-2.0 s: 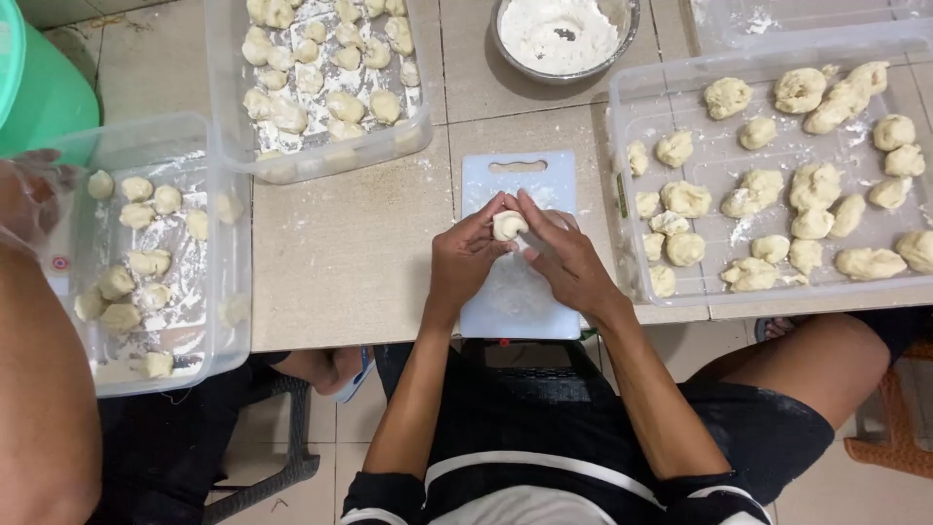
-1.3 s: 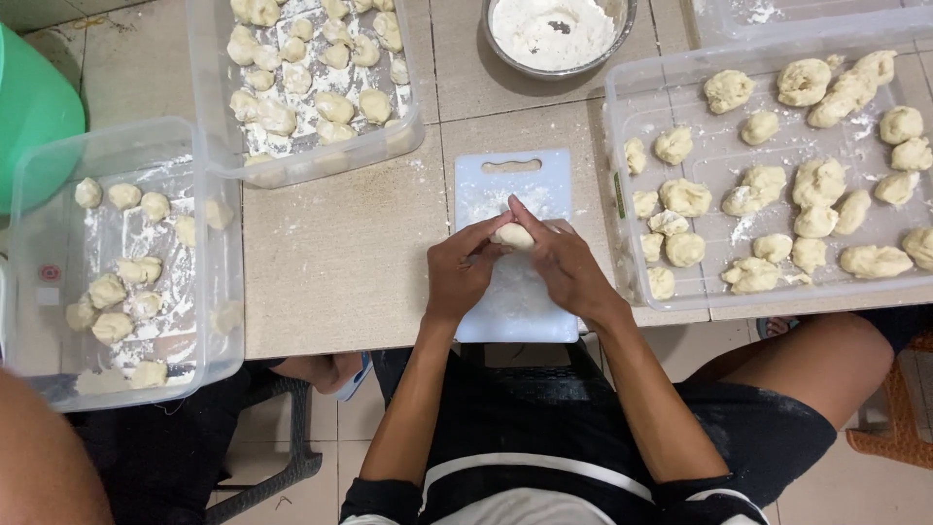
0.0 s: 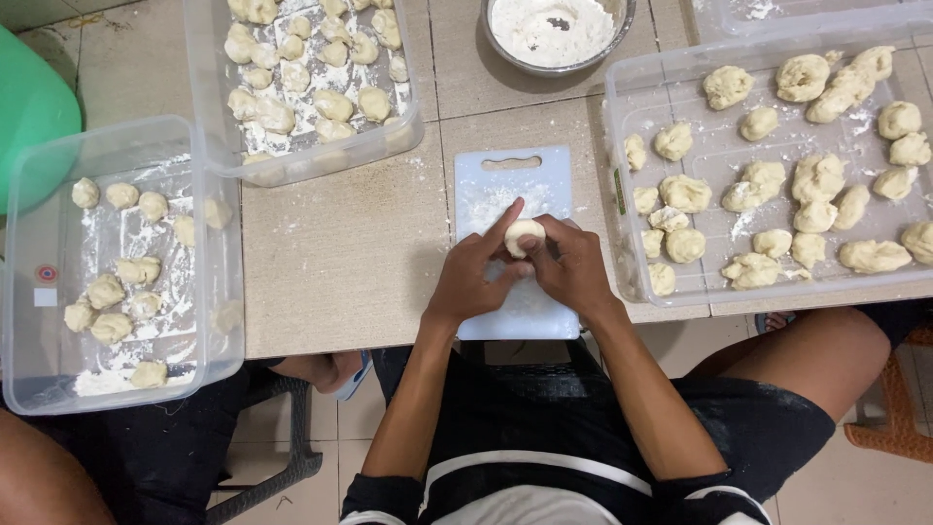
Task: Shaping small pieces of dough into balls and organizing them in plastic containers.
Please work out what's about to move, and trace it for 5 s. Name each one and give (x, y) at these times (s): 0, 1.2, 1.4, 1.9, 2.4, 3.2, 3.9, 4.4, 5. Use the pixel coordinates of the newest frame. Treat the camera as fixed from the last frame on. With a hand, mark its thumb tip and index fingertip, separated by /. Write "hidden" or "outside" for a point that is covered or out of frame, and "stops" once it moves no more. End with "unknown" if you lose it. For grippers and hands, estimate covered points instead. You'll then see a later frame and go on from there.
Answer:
small piece of pale dough: (525, 236) (510, 242) (514, 245) (524, 230) (505, 242) (501, 242) (509, 243) (514, 249) (517, 243)
left hand: (528, 268)/(515, 204) (497, 236)/(515, 222) (504, 239)/(529, 225) (527, 254)/(510, 218) (492, 239)/(509, 220) (496, 238)/(514, 220) (497, 237)/(514, 223) (520, 252)/(522, 210) (511, 246)/(515, 224)
right hand: (521, 238)/(516, 242) (514, 243)/(500, 253) (503, 259)/(503, 227) (532, 221)/(526, 242) (504, 269)/(517, 204) (502, 263)/(507, 231) (537, 232)/(531, 268) (500, 264)/(522, 266) (543, 235)/(539, 277)

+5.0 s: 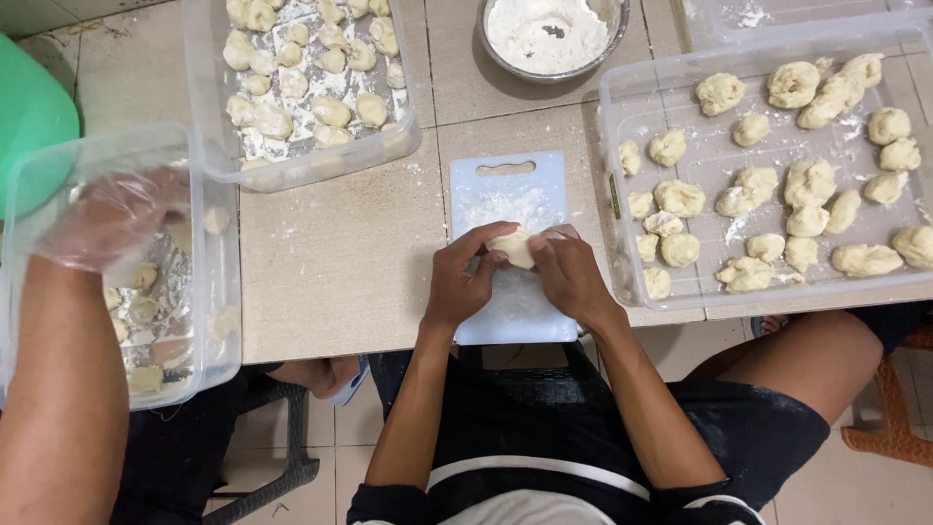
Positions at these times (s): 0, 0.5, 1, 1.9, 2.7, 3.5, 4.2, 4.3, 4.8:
small piece of pale dough: (513, 246) (520, 241) (513, 255) (521, 244) (530, 248) (525, 241) (530, 250) (532, 250) (508, 241)
left hand: (507, 250)/(511, 227) (526, 282)/(514, 217) (506, 254)/(516, 235) (511, 255)/(510, 226) (528, 271)/(516, 223) (504, 261)/(513, 228) (508, 259)/(519, 255) (519, 276)/(517, 267) (505, 249)/(497, 267)
right hand: (539, 239)/(535, 280) (511, 252)/(533, 269) (551, 233)/(525, 266) (555, 236)/(510, 231) (537, 235)/(519, 237) (521, 244)/(526, 232) (509, 258)/(515, 247) (517, 250)/(523, 254) (512, 254)/(506, 230)

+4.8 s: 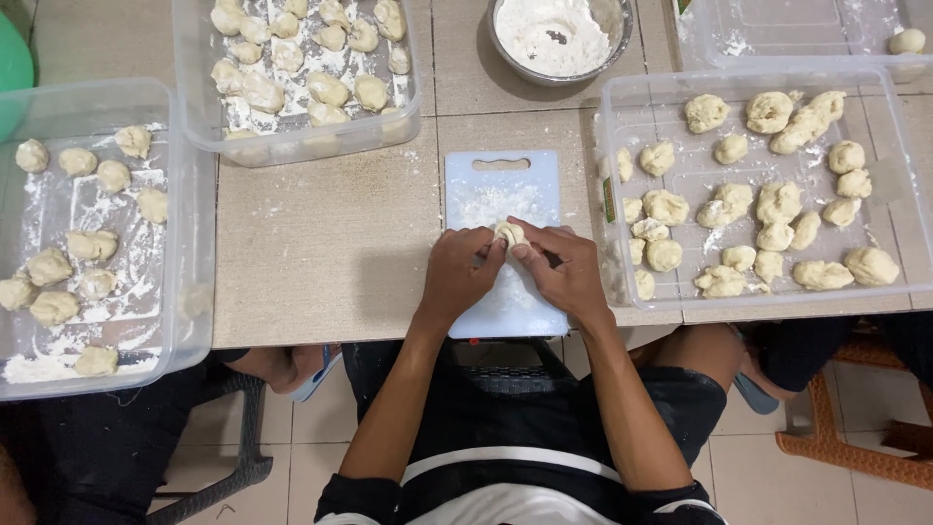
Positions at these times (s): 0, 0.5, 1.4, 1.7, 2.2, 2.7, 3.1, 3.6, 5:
small piece of pale dough: (509, 235) (516, 202) (555, 48) outside (529, 175) (501, 227) (498, 220) (482, 225) (502, 230)
left hand: (504, 243)/(494, 260) (455, 234)/(461, 188) (462, 232)/(484, 219) (458, 232)/(483, 218) (458, 231)/(478, 218) (523, 249)/(511, 199) (479, 216)/(491, 208) (465, 180)/(486, 219) (499, 222)/(505, 194)
right hand: (513, 247)/(509, 223) (507, 213)/(511, 190) (565, 38)/(550, 40) outside (568, 76)/(534, 146) (552, 171)/(485, 178) (522, 223)/(514, 187) (539, 207)/(528, 184) (515, 221)/(502, 195)

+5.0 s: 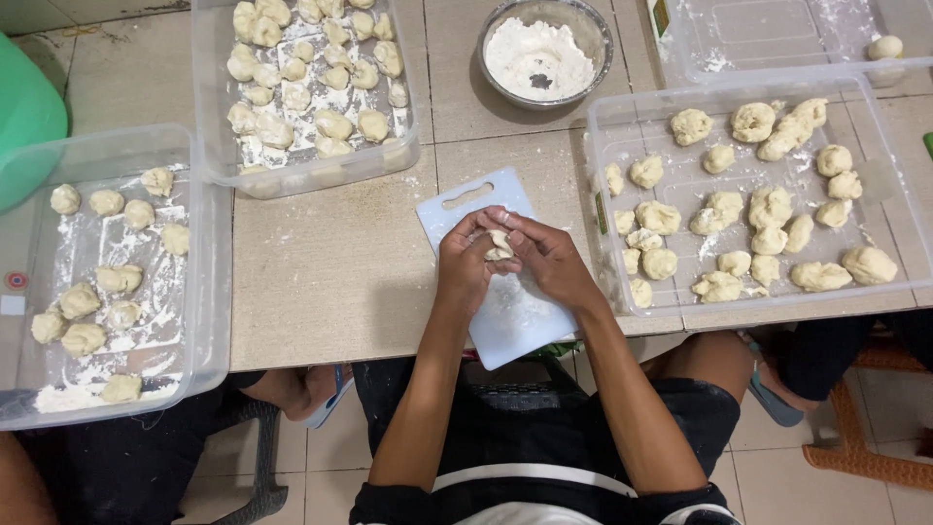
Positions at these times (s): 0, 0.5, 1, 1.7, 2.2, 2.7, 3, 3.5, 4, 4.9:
small piece of pale dough: (499, 245) (512, 241) (513, 239) (534, 247) (533, 249) (551, 256) (547, 240) (517, 230) (501, 233) (501, 237)
left hand: (496, 238)/(500, 211) (502, 251)/(521, 204) (508, 245)/(518, 210) (512, 243)/(507, 197) (528, 271)/(523, 191) (518, 259)/(515, 202) (545, 282)/(538, 217) (501, 226)/(509, 220) (488, 224)/(504, 211) (496, 230)/(523, 222)
right hand: (509, 235)/(495, 212) (504, 229)/(497, 230) (539, 208)/(492, 257) (519, 223)/(509, 251) (527, 232)/(518, 211) (527, 237)/(518, 257) (547, 230)/(531, 224) (512, 242)/(510, 207) (524, 236)/(500, 214) (501, 243)/(505, 200)

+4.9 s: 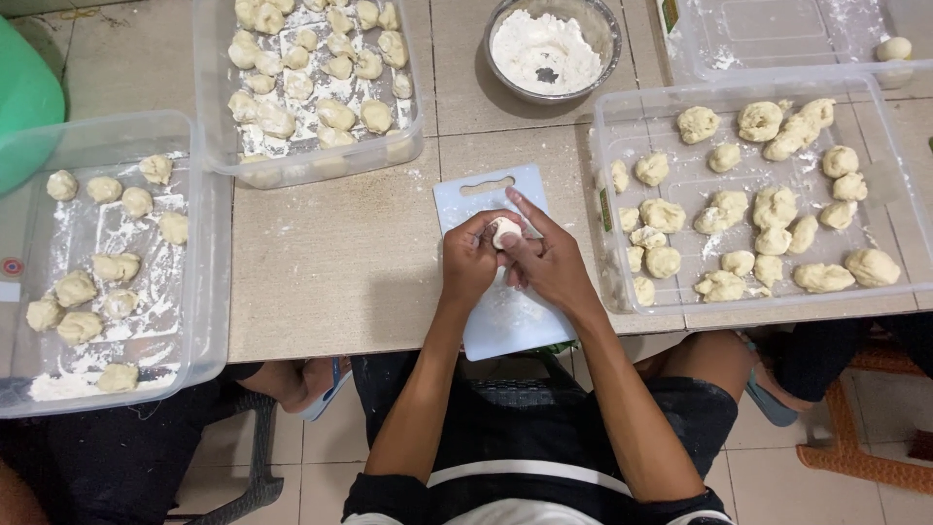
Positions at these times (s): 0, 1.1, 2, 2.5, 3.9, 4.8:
left hand: (499, 224)/(526, 217) (507, 236)/(524, 203) (509, 238)/(514, 253) (507, 255)/(519, 190) (501, 223)/(518, 217) (511, 222)/(516, 196)
right hand: (504, 237)/(509, 194) (499, 241)/(503, 227) (511, 235)/(505, 236) (518, 214)/(514, 238) (521, 222)/(511, 244) (554, 200)/(524, 248)

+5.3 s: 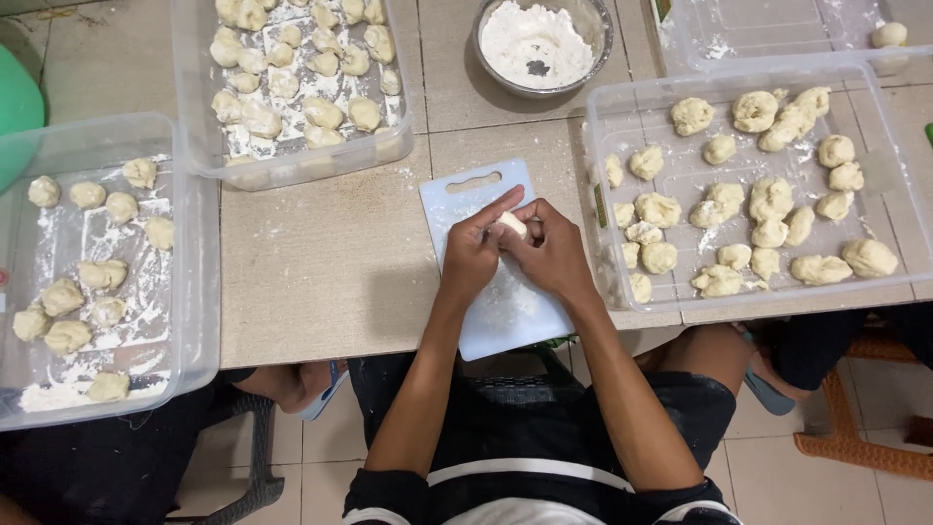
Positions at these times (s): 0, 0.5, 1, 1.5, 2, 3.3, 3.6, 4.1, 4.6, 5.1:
left hand: (505, 221)/(520, 192) (513, 216)/(495, 185) (501, 222)/(513, 208) (523, 227)/(516, 196) (497, 227)/(513, 204) (508, 243)/(511, 185) (514, 226)/(515, 199) (504, 232)/(518, 215) (509, 229)/(495, 185) (498, 223)/(515, 215)
right hand: (502, 228)/(517, 224) (530, 201)/(513, 219) (493, 235)/(513, 194) (541, 193)/(505, 207) (496, 236)/(507, 194) (519, 207)/(515, 233) (562, 204)/(504, 227) (496, 240)/(501, 204) (529, 196)/(505, 241) (494, 230)/(499, 201)

